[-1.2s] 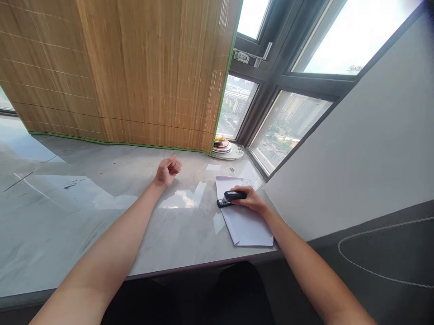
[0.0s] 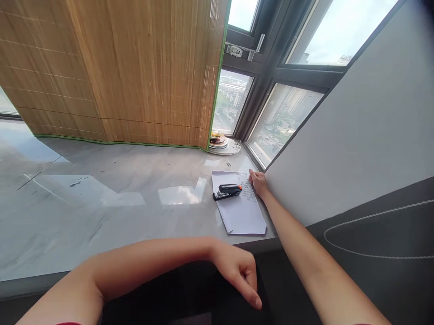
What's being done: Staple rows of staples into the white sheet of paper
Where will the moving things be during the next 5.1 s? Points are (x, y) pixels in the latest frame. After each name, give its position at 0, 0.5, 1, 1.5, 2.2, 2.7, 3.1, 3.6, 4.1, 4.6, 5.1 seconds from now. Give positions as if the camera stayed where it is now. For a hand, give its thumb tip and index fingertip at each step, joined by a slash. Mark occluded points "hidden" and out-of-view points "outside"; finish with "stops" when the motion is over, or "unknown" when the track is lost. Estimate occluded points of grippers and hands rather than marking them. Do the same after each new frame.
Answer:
black stapler with orange button: (228, 190) (228, 190) (228, 190) (208, 191) (155, 193) (152, 193) (169, 191) (205, 188) (205, 187) (203, 188) (176, 192)
white sheet of paper: (238, 204) (238, 204) (239, 207) (219, 204) (168, 207) (165, 207) (180, 206) (214, 202) (215, 201) (213, 202) (186, 207)
left hand: (244, 306)/(225, 275) outside outside/(208, 323) outside/(212, 323) unknown
right hand: (249, 170)/(254, 182) (244, 174)/(252, 183) (226, 174)/(227, 164) (207, 172)/(213, 164) (157, 170)/(169, 161) (156, 170)/(168, 158) (173, 171)/(183, 160) (206, 171)/(211, 162) (206, 171)/(212, 163) (206, 171)/(212, 164) (182, 173)/(191, 163)

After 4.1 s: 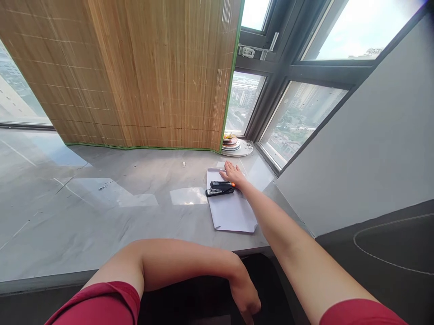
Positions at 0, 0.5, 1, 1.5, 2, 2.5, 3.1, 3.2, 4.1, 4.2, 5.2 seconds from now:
black stapler with orange button: (220, 188) (218, 189) (193, 193) (220, 190) (218, 188) (206, 189) (204, 190) (203, 190) (248, 195) (244, 191) (241, 191)
white sheet of paper: (231, 201) (228, 203) (203, 207) (230, 204) (228, 201) (218, 203) (217, 202) (216, 202) (217, 200) (216, 200) (222, 202)
left hand: outside/(236, 307) outside/(237, 303) outside/(238, 309) outside (203, 164)/(203, 171) (198, 169)/(204, 167) (199, 171)/(204, 171) (199, 172)/(205, 172) (216, 193)/(222, 187) (216, 192)/(222, 188) (231, 214)/(242, 202)
right hand: (220, 172)/(225, 163) (220, 172)/(225, 164) (197, 174)/(204, 164) (220, 172)/(224, 163) (218, 171)/(222, 162) (206, 171)/(210, 162) (199, 195)/(199, 183) (202, 194)/(199, 188) (246, 195)/(242, 187) (245, 192)/(241, 183) (245, 192)/(237, 183)

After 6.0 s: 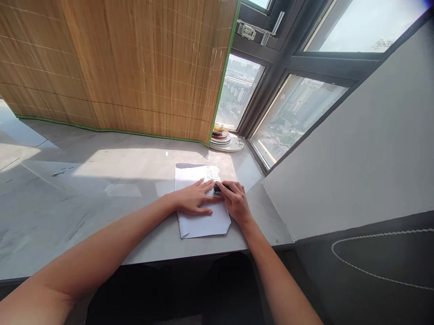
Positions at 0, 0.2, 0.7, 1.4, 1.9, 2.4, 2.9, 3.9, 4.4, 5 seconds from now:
black stapler with orange button: (220, 189) (220, 189) (223, 187) (237, 183) (203, 191) (205, 193) (204, 192) (187, 180) (209, 185) (206, 199)
left hand: (211, 214)/(224, 201) (211, 215)/(224, 200) (211, 214)/(224, 200) (210, 191)/(217, 181) (181, 157)/(199, 156) (180, 155)/(201, 157) (171, 150)/(198, 162) (173, 150)/(199, 161) (162, 147)/(189, 149) (158, 145)/(191, 147)
right hand: (224, 191)/(215, 181) (222, 191)/(213, 181) (228, 189)/(218, 180) (236, 184)/(241, 179) (201, 193)/(204, 185) (218, 188)/(214, 189) (218, 188)/(214, 189) (187, 190)/(177, 187) (208, 187)/(210, 182) (169, 178)/(161, 168)

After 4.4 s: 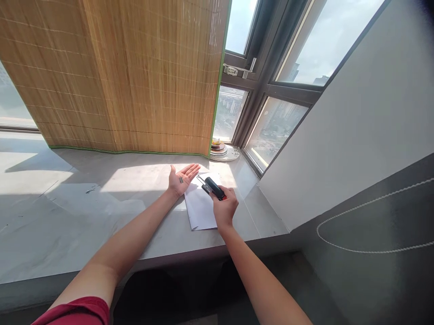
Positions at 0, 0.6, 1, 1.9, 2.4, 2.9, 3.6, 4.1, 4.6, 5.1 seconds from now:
black stapler with orange button: (214, 189) (212, 201) stops
left hand: (173, 162)/(194, 162) (171, 161)/(196, 160) (171, 161)/(196, 159) (174, 163)/(177, 179) (178, 161)/(180, 179) (181, 173)/(182, 169) (181, 173)/(181, 174) (178, 174)/(178, 175) (197, 176)/(200, 176) (202, 180)/(202, 182)
right hand: (213, 191)/(214, 187) (181, 186)/(175, 178) (184, 181)/(177, 178) (229, 179)/(227, 176) (228, 178)/(228, 170) (229, 177)/(234, 168) (229, 177)/(230, 172) (229, 178)/(230, 174) (229, 178)/(229, 175) (228, 180)/(226, 181)

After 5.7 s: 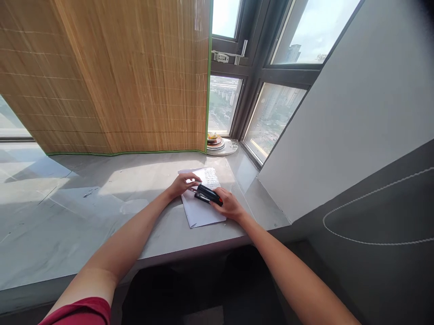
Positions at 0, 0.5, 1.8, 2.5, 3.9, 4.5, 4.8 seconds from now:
black stapler with orange button: (209, 195) (213, 191) (219, 186) (211, 195) (236, 201) stops
white sheet of paper: (202, 199) (202, 199) (202, 199) (202, 199) (229, 198) stops
left hand: (200, 184)/(200, 183) (202, 188)/(202, 185) (200, 183)/(201, 182) (204, 200)/(206, 187) (195, 183)/(180, 186) (220, 267)/(205, 244) (207, 309)/(199, 287)
right hand: (211, 202)/(211, 198) (215, 196)/(216, 194) (222, 189)/(221, 186) (215, 198)/(213, 193) (235, 206)/(237, 200) (252, 188)/(244, 195) (245, 191)/(255, 202)

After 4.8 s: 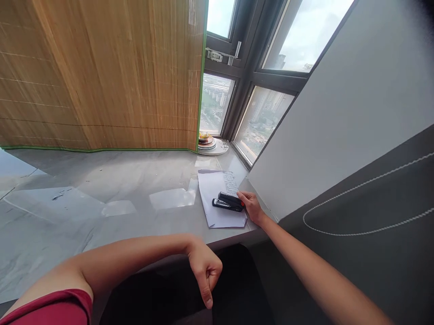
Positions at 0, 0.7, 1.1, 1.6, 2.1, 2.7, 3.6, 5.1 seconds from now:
black stapler with orange button: (229, 202) (228, 203) (225, 201) (173, 204) (169, 205) (209, 203) (199, 208) (194, 207)
white sheet of paper: (221, 199) (221, 199) (217, 197) (165, 204) (161, 205) (202, 201) (193, 207) (190, 208)
left hand: (200, 316)/(191, 293) (199, 319)/(200, 290) (192, 314)/(193, 300) unknown
right hand: (237, 191)/(246, 202) (216, 178)/(216, 167) (206, 174)/(211, 166) (155, 175)/(164, 164) (154, 176)/(162, 163) (194, 175)/(200, 165) (186, 176)/(191, 167) (197, 209)/(195, 201)

